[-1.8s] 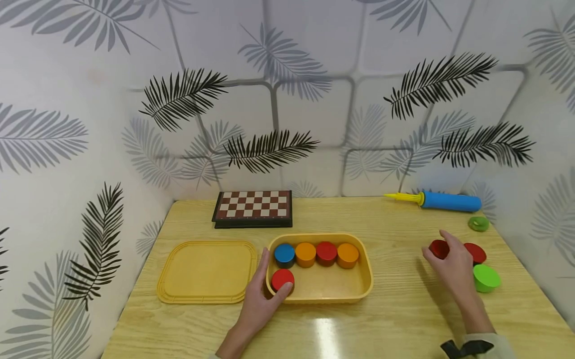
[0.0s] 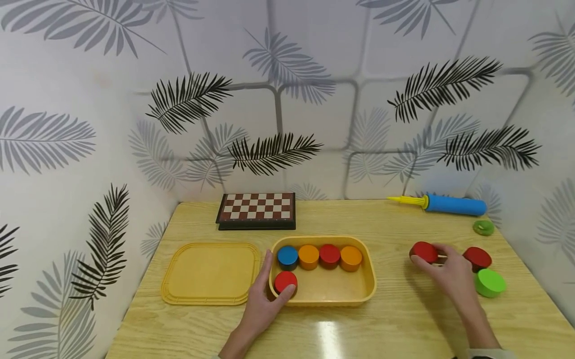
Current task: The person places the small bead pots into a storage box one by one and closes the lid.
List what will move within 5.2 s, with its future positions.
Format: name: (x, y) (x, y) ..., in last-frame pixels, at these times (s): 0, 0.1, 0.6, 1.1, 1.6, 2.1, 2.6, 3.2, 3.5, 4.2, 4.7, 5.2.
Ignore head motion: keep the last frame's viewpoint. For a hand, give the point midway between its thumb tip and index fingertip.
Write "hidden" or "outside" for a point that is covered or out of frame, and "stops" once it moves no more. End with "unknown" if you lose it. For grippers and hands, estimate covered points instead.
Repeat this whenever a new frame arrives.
red bead pot: (423, 253) (420, 252) (398, 249) (365, 253) (331, 272) (312, 281) stops
right hand: (412, 245) (409, 244) (386, 242) (357, 248) (325, 268) (309, 275) (308, 274) (343, 255) (374, 249) (464, 254) (482, 263) (479, 270)

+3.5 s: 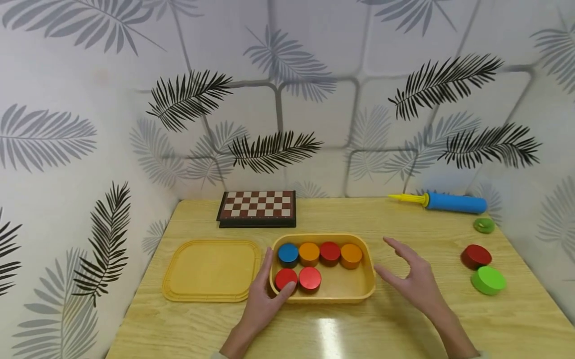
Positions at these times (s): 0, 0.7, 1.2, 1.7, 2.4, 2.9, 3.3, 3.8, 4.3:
green bead pot: (488, 280) (488, 280) (496, 279) (495, 279) (486, 278) (461, 269) (436, 261) (391, 258) (349, 266)
right hand: (374, 247) (464, 252) (482, 261) (479, 267) (471, 266) (446, 258) (422, 253) (381, 249) (344, 260)

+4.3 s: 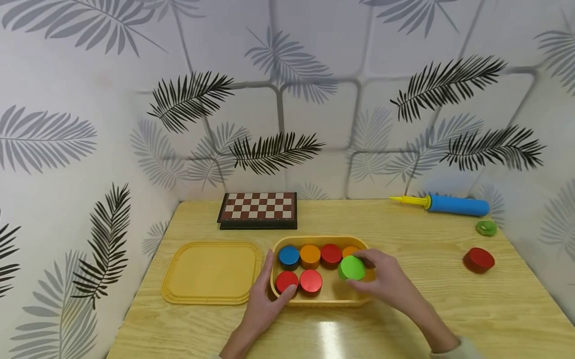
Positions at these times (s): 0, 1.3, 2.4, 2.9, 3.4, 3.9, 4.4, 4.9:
green bead pot: (351, 268) (334, 279) stops
red bead pot: (478, 260) (478, 260) (478, 259) (472, 259) (457, 257) (417, 256) (387, 258) (361, 268)
right hand: (345, 263) (367, 248) (466, 250) (459, 251) (444, 250) (405, 249) (378, 252) (354, 262)

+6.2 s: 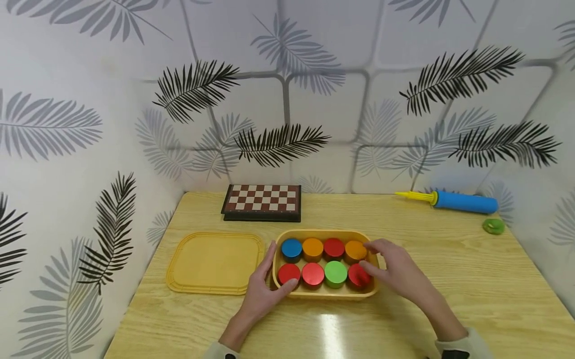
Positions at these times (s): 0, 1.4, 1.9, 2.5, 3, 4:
yellow storage box lid: (216, 262) (216, 262) (216, 262) (216, 262) (216, 265) (209, 252)
left hand: (287, 254) (192, 242) (157, 246) (180, 248) (185, 246) (156, 239)
right hand: (357, 250) (264, 298) (247, 281) (248, 269) (248, 266) (259, 257)

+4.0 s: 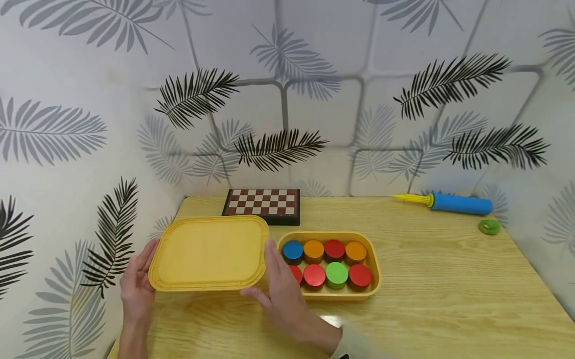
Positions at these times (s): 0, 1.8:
yellow storage box lid: (210, 253) (344, 262)
left hand: (158, 241) (282, 232)
right hand: (259, 258) (379, 219)

